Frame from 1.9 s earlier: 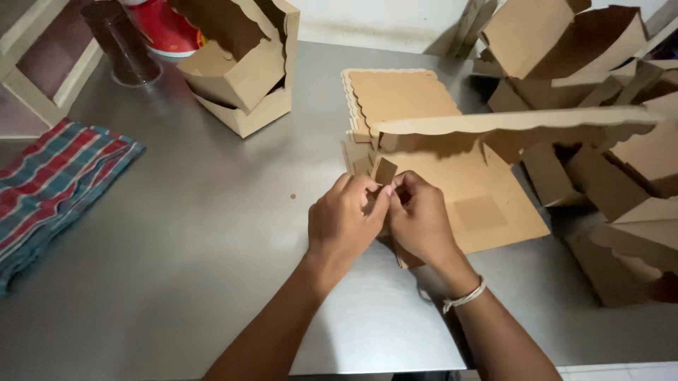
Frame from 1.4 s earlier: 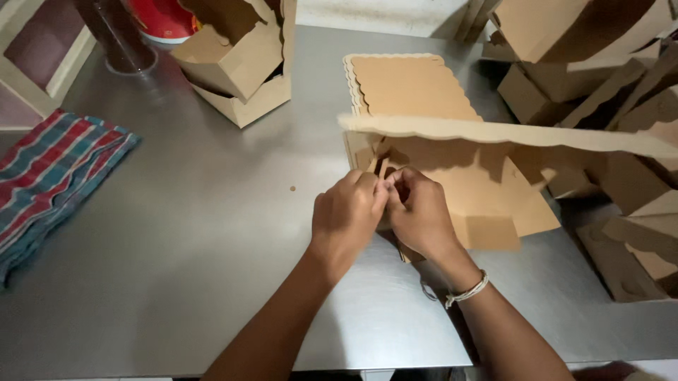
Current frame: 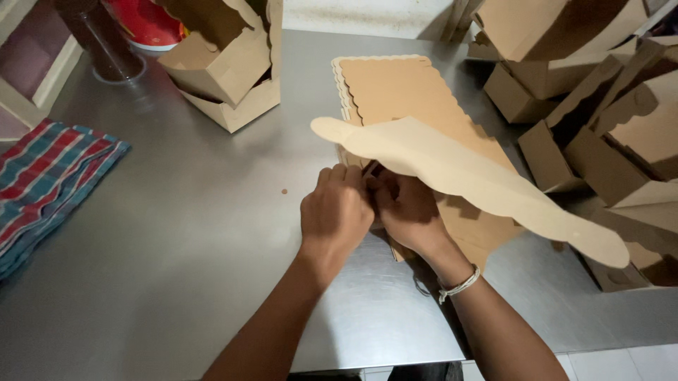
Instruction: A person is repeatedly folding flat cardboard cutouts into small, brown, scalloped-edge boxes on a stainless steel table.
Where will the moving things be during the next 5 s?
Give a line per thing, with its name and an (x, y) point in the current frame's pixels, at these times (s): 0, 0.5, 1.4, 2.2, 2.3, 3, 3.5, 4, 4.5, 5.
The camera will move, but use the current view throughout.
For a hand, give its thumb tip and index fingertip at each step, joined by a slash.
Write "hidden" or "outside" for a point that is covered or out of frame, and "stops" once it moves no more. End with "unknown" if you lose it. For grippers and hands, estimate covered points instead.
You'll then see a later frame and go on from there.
brown scalloped-edge cardboard box: (445, 180) (446, 179) (466, 192) (448, 198) (448, 199) (392, 148) (430, 130) (427, 130) (395, 125) (391, 127)
left hand: (352, 195)/(355, 190) (355, 195)/(359, 186) (358, 192)/(364, 181) (364, 198)/(360, 183) (365, 200)/(360, 188) (306, 167)/(309, 173) (387, 207)/(388, 150) (383, 197)/(369, 193) (355, 175)/(352, 184) (352, 177)/(360, 185)
right hand: (373, 182)/(369, 194) (378, 180)/(375, 171) (379, 193)/(386, 194) (350, 198)/(363, 194) (347, 200)/(358, 191) (396, 214)/(398, 207) (411, 202)/(384, 179) (389, 201)/(396, 190) (405, 198)/(384, 197) (374, 195)/(372, 199)

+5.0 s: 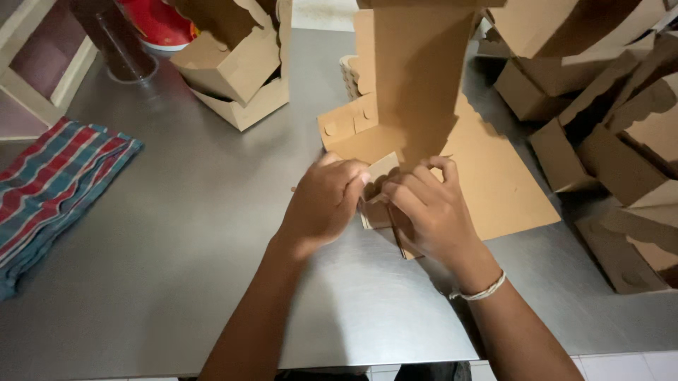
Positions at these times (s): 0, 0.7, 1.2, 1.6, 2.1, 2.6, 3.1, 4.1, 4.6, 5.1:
left hand: (361, 176)/(369, 184) (370, 181)/(386, 191) (369, 182)/(384, 194) (358, 183)/(378, 187) (366, 189)/(372, 208) (370, 182)/(383, 198) (367, 186)/(379, 195) (373, 178)/(381, 192) (375, 186)/(377, 198) (367, 181)/(370, 193)
right hand: (383, 195)/(381, 198) (380, 192)/(384, 207) (383, 195)/(387, 200) (383, 194)/(382, 201) (376, 190)/(381, 201) (371, 194)/(375, 201) (373, 194)/(377, 201) (382, 187)/(378, 192) (390, 187)/(388, 194) (437, 172)/(437, 169)

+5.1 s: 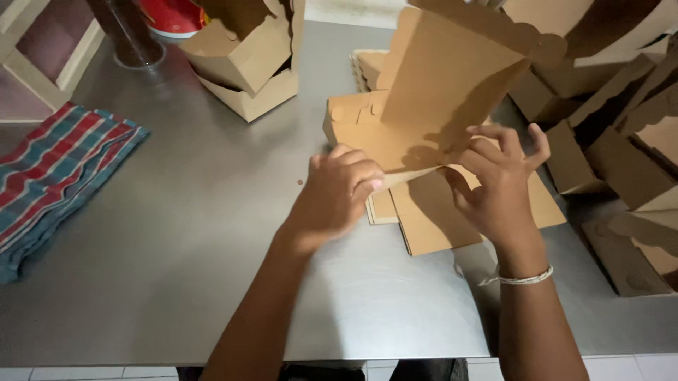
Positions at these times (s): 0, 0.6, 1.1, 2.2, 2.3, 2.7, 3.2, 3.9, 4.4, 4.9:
brown scalloped-edge cardboard box: (413, 122) (413, 129) (402, 128) (362, 124) (342, 124) (344, 127) (348, 129) (354, 132) (365, 130) (355, 133)
left hand: (377, 174)/(379, 188) (373, 194)/(385, 197) (389, 195)/(389, 206) (377, 171)/(378, 173) (369, 171)/(361, 175) (380, 178)/(366, 186) (379, 172)/(369, 181) (374, 181)/(369, 183) (387, 168)/(365, 187) (393, 179)/(361, 191)
right hand: (447, 168)/(447, 165) (429, 176)/(426, 190) (417, 184)/(417, 187) (412, 187)/(397, 190) (413, 183)/(398, 190) (410, 181)/(402, 190) (405, 181)/(402, 190) (397, 184)/(393, 195) (410, 176)/(411, 188) (422, 177)/(410, 189)

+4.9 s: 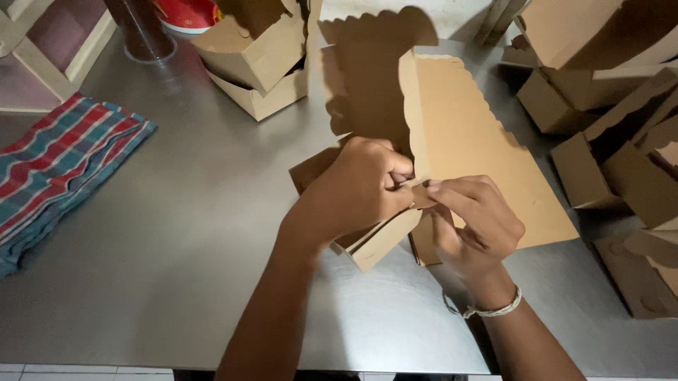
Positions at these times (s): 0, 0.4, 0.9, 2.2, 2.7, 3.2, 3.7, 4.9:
brown scalloped-edge cardboard box: (371, 138) (365, 137) (367, 139) (410, 143) (410, 139) (411, 147) (406, 144) (406, 144)
left hand: (408, 186)/(375, 198) (395, 188)/(370, 209) (392, 180)/(381, 198) (408, 204)/(402, 208) (424, 161)/(430, 164) (444, 163)/(435, 154) (455, 165)/(459, 183) (450, 171)/(456, 180)
right hand: (438, 186)/(426, 198) (437, 182)/(423, 192) (410, 192)/(404, 194) (414, 193)/(473, 149) (463, 170)/(458, 166) (466, 171)/(470, 173) (468, 164)/(480, 163) (460, 176)/(469, 171)

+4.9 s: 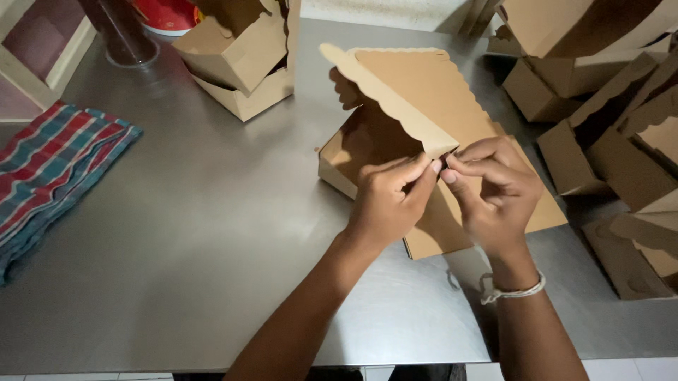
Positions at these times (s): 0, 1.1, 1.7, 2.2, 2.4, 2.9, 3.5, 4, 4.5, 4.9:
brown scalloped-edge cardboard box: (387, 138) (389, 142) (426, 171) (445, 172) (448, 177) (455, 174) (465, 165) (465, 163) (475, 163) (463, 148)
left hand: (431, 163)/(438, 172) (460, 165)/(442, 178) (416, 155)/(417, 118) (439, 166)/(451, 142) (435, 173)/(443, 150) (458, 175)/(447, 169) (451, 185)/(459, 152) (433, 196)/(483, 152) (453, 168)/(457, 153) (395, 153)/(387, 165)
right hand: (441, 167)/(450, 162) (451, 153)/(458, 141) (463, 163)/(496, 106) (445, 174)/(459, 162) (455, 175)/(457, 183) (481, 164)/(471, 169) (509, 175)/(509, 175) (519, 174)/(522, 181) (453, 181)/(464, 174) (412, 183)/(417, 184)

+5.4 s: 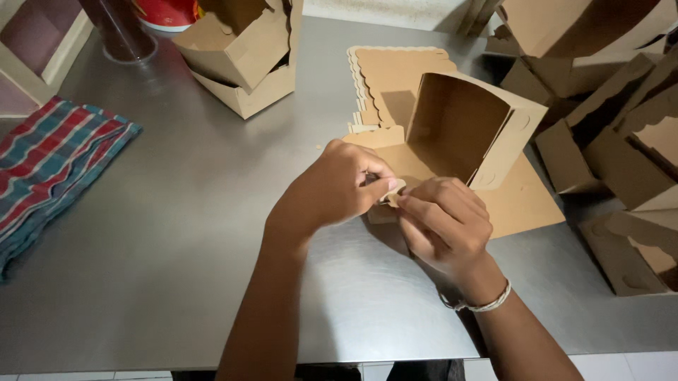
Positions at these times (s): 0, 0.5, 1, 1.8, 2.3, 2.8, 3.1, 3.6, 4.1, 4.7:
brown scalloped-edge cardboard box: (445, 146) (438, 143) (433, 141) (438, 149) (453, 158) (437, 152) (435, 136) (308, 133) (238, 124) (238, 124)
left hand: (394, 182)/(381, 205) (389, 185)/(366, 211) (375, 185)/(386, 201) (384, 202)/(392, 207) (394, 212)/(393, 202) (378, 126)/(333, 89) (439, 225)/(431, 122) (258, 114)/(258, 101) (364, 140)/(370, 144) (392, 202)/(387, 155)
right hand: (399, 201)/(398, 207) (397, 201)/(401, 207) (394, 198)/(392, 201) (391, 209)/(404, 217) (389, 230)/(393, 226) (491, 194)/(485, 164) (476, 164)/(489, 155) (430, 178)/(445, 156) (413, 222)/(416, 185) (403, 220)/(428, 209)

